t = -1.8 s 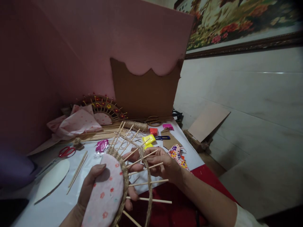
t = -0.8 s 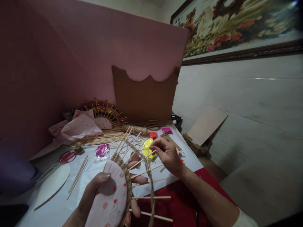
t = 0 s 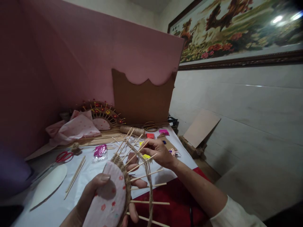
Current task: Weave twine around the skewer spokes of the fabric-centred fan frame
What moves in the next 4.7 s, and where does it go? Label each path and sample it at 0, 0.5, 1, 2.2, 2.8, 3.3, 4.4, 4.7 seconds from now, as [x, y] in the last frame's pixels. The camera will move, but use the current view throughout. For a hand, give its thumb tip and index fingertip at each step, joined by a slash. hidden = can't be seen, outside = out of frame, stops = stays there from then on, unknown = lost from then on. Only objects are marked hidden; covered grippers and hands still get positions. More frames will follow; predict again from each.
skewer fan frame with pink fabric centre: [126, 189] [128, 189] [129, 190] [128, 192] [129, 190] [130, 189] [131, 194] [131, 195]
strand of jute twine: [140, 151] [148, 138] [138, 150] [139, 141] [143, 136] [144, 136] [130, 142] [127, 149]
left hand: [113, 178]/[138, 174] [121, 177]/[141, 170] [122, 177]/[141, 170] [118, 187]/[143, 178] [122, 183]/[144, 177] [122, 180]/[144, 175] unknown
right hand: [141, 148]/[142, 150] [149, 134]/[151, 137] [141, 149]/[140, 152] [138, 143]/[140, 144] [142, 134]/[147, 137] [146, 135]/[147, 135] [131, 142]/[132, 143] [129, 150]/[130, 148]

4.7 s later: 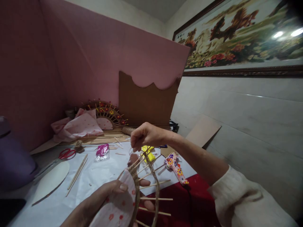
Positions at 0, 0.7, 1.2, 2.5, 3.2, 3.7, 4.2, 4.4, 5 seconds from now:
skewer fan frame with pink fabric centre: [135, 195] [131, 193] [131, 190] [134, 189] [134, 188] [134, 186] [137, 175] [140, 168] [149, 155]
strand of jute twine: [133, 149] [135, 148] [144, 146] [147, 157] [149, 152] [144, 144] [141, 142] [147, 128] [152, 119]
left hand: [129, 187]/[148, 181] [116, 193]/[143, 181] [119, 190]/[144, 176] [126, 185]/[144, 173] [126, 181]/[147, 179] [127, 176]/[146, 170] unknown
right hand: [134, 150]/[135, 148] [137, 146]/[137, 146] [147, 146]/[146, 147] [155, 157]/[150, 163] [158, 156]/[150, 157] [149, 148]/[148, 149] [145, 144]/[139, 146] [149, 135]/[139, 133] [154, 128]/[149, 125]

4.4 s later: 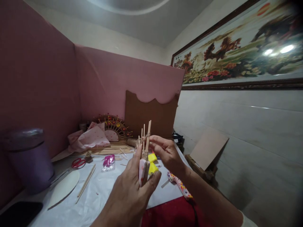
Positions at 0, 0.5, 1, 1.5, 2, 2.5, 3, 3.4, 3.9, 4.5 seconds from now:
skewer fan frame with pink fabric centre: [143, 170] [151, 162] [155, 182] [151, 188] [152, 190] [151, 197] [151, 194] stops
strand of jute twine: [149, 137] [154, 131] [128, 148] [133, 163] [133, 168] [134, 171] [132, 170] [127, 167] [133, 172] [133, 172]
left hand: [152, 172]/[144, 145] [161, 172]/[152, 148] [122, 143]/[123, 145] [123, 156]/[135, 160] [125, 157]/[133, 162] [135, 169]/[134, 172] [132, 166]/[132, 169] [128, 170]/[130, 166] [129, 177]/[136, 173] [130, 178]/[135, 174]
right hand: [151, 143]/[142, 142] [156, 138]/[151, 136] [155, 151]/[148, 153] [150, 159]/[146, 160] [149, 161]/[146, 163] [146, 167]/[146, 170] [146, 166]/[147, 169] [147, 165]/[146, 167] [148, 166]/[144, 164] [147, 165]/[145, 158]

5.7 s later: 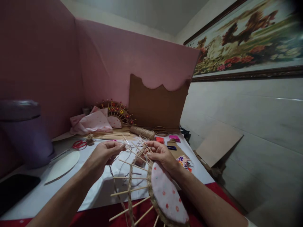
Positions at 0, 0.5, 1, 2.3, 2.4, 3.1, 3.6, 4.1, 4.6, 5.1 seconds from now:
strand of jute twine: [125, 146] [123, 147] [123, 148] [135, 160] [135, 160] [125, 151] [124, 149] [130, 157] [131, 162] [132, 161]
left hand: [126, 145]/[123, 152] [126, 146]/[122, 150] [126, 148]/[123, 151] [137, 161]/[136, 166] [137, 160]/[135, 166] [125, 151]/[125, 156] [126, 148]/[122, 153] [128, 161]/[132, 160] [128, 165]/[134, 165] [130, 166]/[136, 166]

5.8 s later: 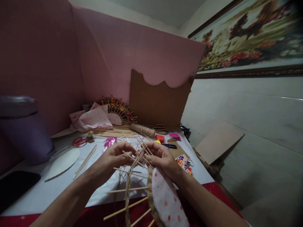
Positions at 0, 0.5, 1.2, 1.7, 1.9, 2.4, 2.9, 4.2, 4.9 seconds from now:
skewer fan frame with pink fabric centre: [151, 194] [150, 193] [148, 197] [148, 198] [148, 198] [146, 200] [146, 201] [146, 205] [147, 197]
strand of jute twine: [135, 154] [134, 154] [134, 159] [134, 160] [134, 160] [135, 161] [135, 162] [134, 163] [135, 161]
left hand: [135, 155]/[135, 154] [136, 155]/[131, 161] [133, 164]/[135, 164] [134, 163]/[135, 164] [134, 164]/[135, 164] [134, 164]/[133, 164] [135, 164]/[133, 165] stops
right hand: [147, 157]/[144, 146] [147, 159]/[143, 147] [144, 163]/[141, 151] [143, 166]/[139, 153] [142, 165]/[140, 164] [140, 165]/[141, 169] [139, 165]/[139, 167] [140, 162]/[137, 162] [141, 160]/[138, 160]

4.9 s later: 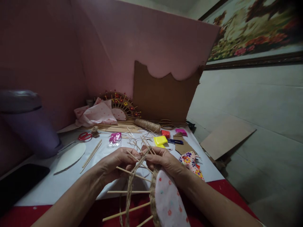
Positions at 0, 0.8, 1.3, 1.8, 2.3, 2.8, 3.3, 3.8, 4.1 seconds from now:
skewer fan frame with pink fabric centre: [154, 194] [155, 191] [156, 191] [156, 191] [156, 188] stops
strand of jute twine: [140, 156] [141, 156] [141, 158] [133, 151] [136, 154] [134, 162] [138, 156] [138, 155] [139, 152]
left hand: [140, 163]/[139, 161] [143, 161]/[141, 164] [143, 159]/[141, 163] [135, 148]/[130, 155] [135, 155]/[133, 158] [135, 159]/[133, 163] [134, 161]/[136, 158] [138, 162]/[138, 159] [140, 157]/[139, 155]
right hand: [147, 156]/[143, 156] [150, 147]/[147, 153] [149, 149]/[152, 155] [151, 147]/[153, 154] [154, 143]/[156, 149] [155, 142]/[158, 147] [155, 142]/[157, 148] [156, 142]/[159, 149] [156, 142]/[159, 146]

